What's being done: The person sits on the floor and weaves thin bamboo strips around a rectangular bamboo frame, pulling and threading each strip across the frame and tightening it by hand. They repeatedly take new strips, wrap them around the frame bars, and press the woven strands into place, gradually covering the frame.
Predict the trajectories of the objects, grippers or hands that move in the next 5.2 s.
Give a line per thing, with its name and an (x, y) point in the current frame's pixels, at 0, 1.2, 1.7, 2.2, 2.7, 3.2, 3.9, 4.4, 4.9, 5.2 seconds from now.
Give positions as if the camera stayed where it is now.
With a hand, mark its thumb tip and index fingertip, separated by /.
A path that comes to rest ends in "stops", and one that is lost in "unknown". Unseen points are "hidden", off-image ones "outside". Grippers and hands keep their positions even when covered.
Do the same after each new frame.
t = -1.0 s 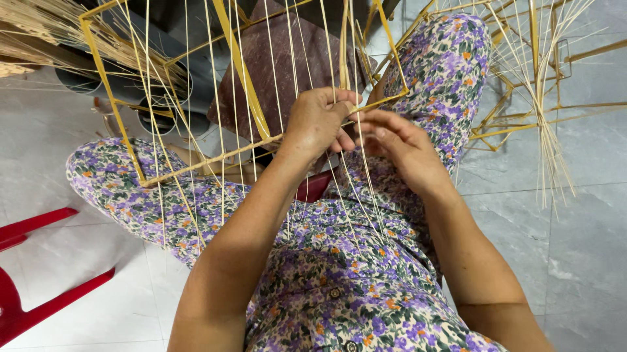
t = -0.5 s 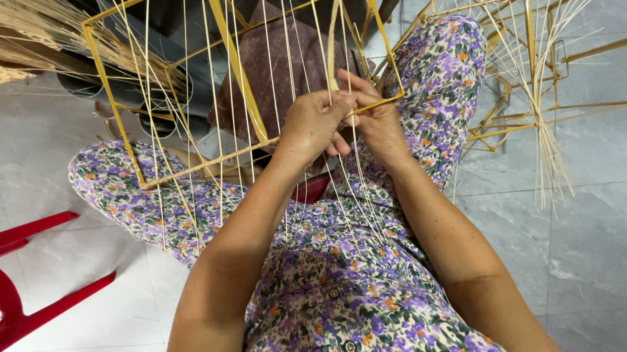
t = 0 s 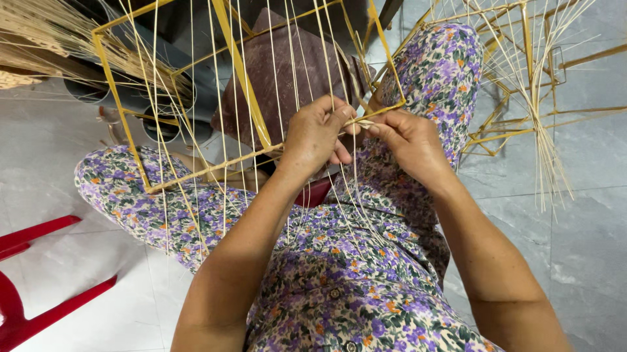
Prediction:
yellow rectangular frame with thin spokes: (241, 78) (240, 68) (242, 68) (239, 69) (236, 67) (233, 65) (236, 62) stops
flat tan wrapping strip: (361, 119) (354, 86) (384, 117) (363, 5) (358, 2) outside (357, 27) stops
thin pale bamboo stick: (457, 181) (457, 181) (457, 181) (457, 181) (473, 81) (470, 107) (505, 148) (594, 73) (439, 29) (380, 65)
left hand: (347, 108)/(351, 116) (352, 109)/(356, 119) (346, 122)/(336, 88) (361, 106)/(360, 116) (353, 102)/(351, 114) (353, 102)/(353, 112) (356, 104)/(352, 111) (359, 99)/(356, 106) (361, 98)/(356, 103) (362, 99)/(358, 100)
right hand: (374, 129)/(371, 128) (366, 127)/(362, 115) (418, 127)/(409, 140) outside (459, 79)/(468, 85) (473, 75)/(474, 76) (520, 77)/(515, 81) outside outside outside/(387, 0)

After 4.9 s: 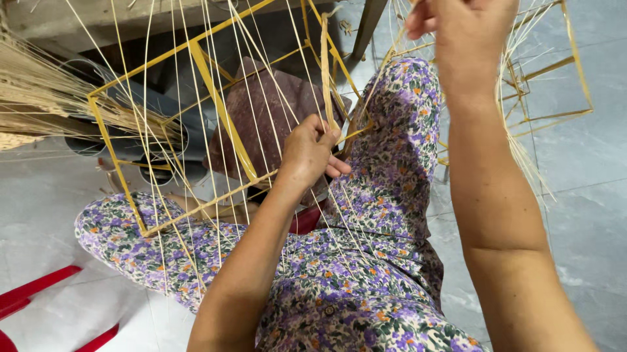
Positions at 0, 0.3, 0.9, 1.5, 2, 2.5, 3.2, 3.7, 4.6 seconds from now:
flat tan wrapping strip: (325, 70) (328, 72) (328, 97) (325, 83) (329, 79) (318, 77) (363, 146) (350, 74) (370, 146)
thin pale bamboo stick: (380, 73) (343, 103) (345, 145) (344, 136) (344, 131) (347, 142) (327, 119) (333, 100) (323, 107)
left hand: (337, 129)/(333, 134) (337, 130)/(334, 132) (338, 132)/(333, 133) (337, 132)/(328, 127) (339, 130)/(346, 125) (341, 126)/(347, 135) (345, 132)/(346, 135) (352, 129)/(346, 128) (324, 128)/(327, 118)
right hand: outside/(425, 3) (343, 45)/(346, 47) (331, 80)/(337, 84) (362, 88)/(358, 91) (346, 146)/(342, 120) (338, 134)/(332, 121) (380, 151)/(386, 168) (402, 90)/(388, 105) (391, 156)/(386, 158)

